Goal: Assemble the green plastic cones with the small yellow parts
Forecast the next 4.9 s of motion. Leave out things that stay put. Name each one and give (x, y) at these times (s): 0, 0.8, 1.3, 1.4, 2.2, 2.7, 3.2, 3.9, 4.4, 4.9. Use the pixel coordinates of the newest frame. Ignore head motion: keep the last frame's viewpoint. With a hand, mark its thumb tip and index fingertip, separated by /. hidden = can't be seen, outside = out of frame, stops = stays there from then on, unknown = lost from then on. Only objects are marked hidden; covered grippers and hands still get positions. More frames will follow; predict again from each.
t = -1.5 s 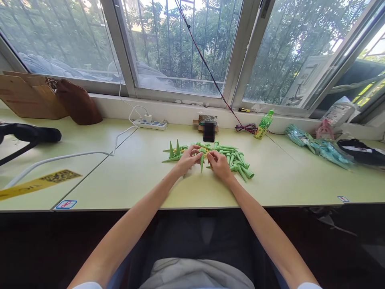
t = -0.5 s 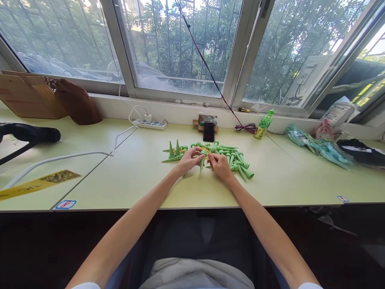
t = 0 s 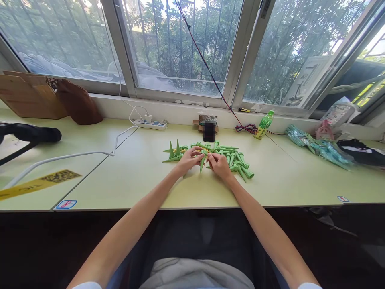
green plastic cone with yellow part: (203, 161) (205, 157) (205, 156) (204, 155) (207, 154) (207, 161) (208, 159) (207, 154) (205, 156) (205, 153)
left hand: (206, 155)/(203, 151) (206, 159)/(206, 153) (206, 154)/(205, 150) (205, 151)/(204, 149) (206, 153)/(207, 155) (206, 153)/(207, 161) (209, 159)/(206, 163) (209, 159)/(205, 155) (205, 153)/(203, 153) (207, 157)/(205, 150)

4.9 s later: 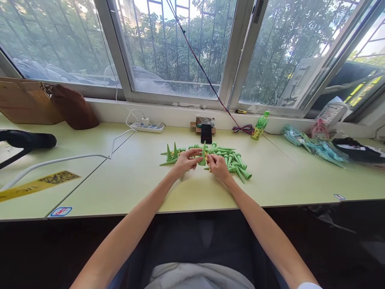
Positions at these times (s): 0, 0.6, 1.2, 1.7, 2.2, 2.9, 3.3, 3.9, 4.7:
green plastic cone with yellow part: (203, 155) (206, 157) (206, 160) (206, 162) (205, 163) (205, 158) stops
left hand: (205, 159)/(203, 152) (205, 157)/(204, 160) (207, 161)/(204, 158) (209, 164)/(203, 164) (208, 165)/(204, 163) (207, 165)/(206, 162) (205, 156)/(204, 160) (205, 155)/(204, 156) (204, 157)/(202, 152)

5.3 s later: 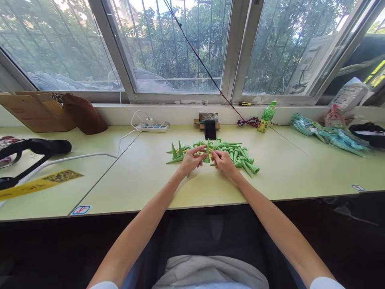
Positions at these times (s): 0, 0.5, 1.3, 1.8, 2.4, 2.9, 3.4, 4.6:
left hand: (209, 154)/(208, 147) (211, 156)/(212, 150) (214, 163)/(211, 166) (210, 152)/(212, 158) (210, 153)/(208, 158) (210, 157)/(209, 152) (212, 158)/(214, 154) (213, 161)/(208, 160)

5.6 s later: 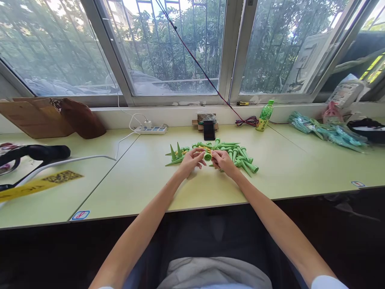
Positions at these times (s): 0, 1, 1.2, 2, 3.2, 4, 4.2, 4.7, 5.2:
left hand: (207, 153)/(205, 152) (210, 157)/(209, 152) (210, 156)/(211, 155) (213, 160)/(209, 159) (208, 151)/(205, 154) (211, 160)/(207, 161) (210, 161)/(209, 159) (207, 149)/(206, 163) (212, 157)/(206, 164)

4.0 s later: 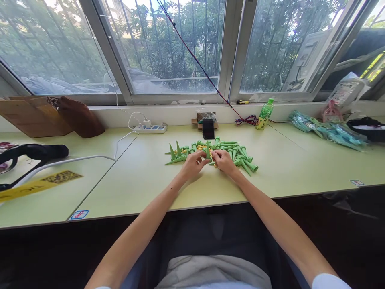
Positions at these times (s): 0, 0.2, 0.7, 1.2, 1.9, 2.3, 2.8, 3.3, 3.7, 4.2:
green plastic cone with yellow part: (208, 153) (209, 154) (209, 153) (211, 161) (208, 158) (209, 153) (208, 157) (207, 155) (208, 153) (210, 158)
left hand: (211, 159)/(207, 160) (210, 160)/(209, 158) (206, 148)/(206, 162) (211, 156)/(205, 163) (212, 159)/(206, 159) (209, 157)/(208, 155) (210, 152)/(207, 160) (210, 160)/(206, 161) (209, 157)/(208, 153) (210, 153)/(208, 163)

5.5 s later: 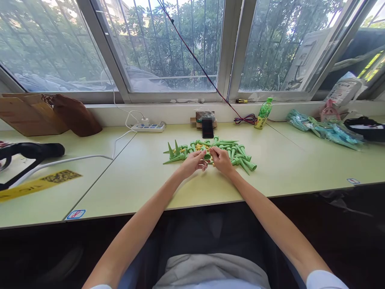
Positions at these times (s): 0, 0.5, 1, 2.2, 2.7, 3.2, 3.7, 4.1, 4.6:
left hand: (208, 150)/(207, 157) (212, 158)/(209, 158) (210, 155)/(206, 161) (209, 158)/(207, 163) (208, 157)/(206, 161) (204, 154)/(203, 157) (203, 157)/(199, 161) (202, 157)/(198, 164) (200, 151)/(197, 159)
right hand: (209, 149)/(213, 157) (209, 150)/(214, 159) (204, 157)/(211, 161) (204, 159)/(211, 163) (203, 158)/(211, 163) (206, 152)/(209, 159) (208, 151)/(209, 156) stops

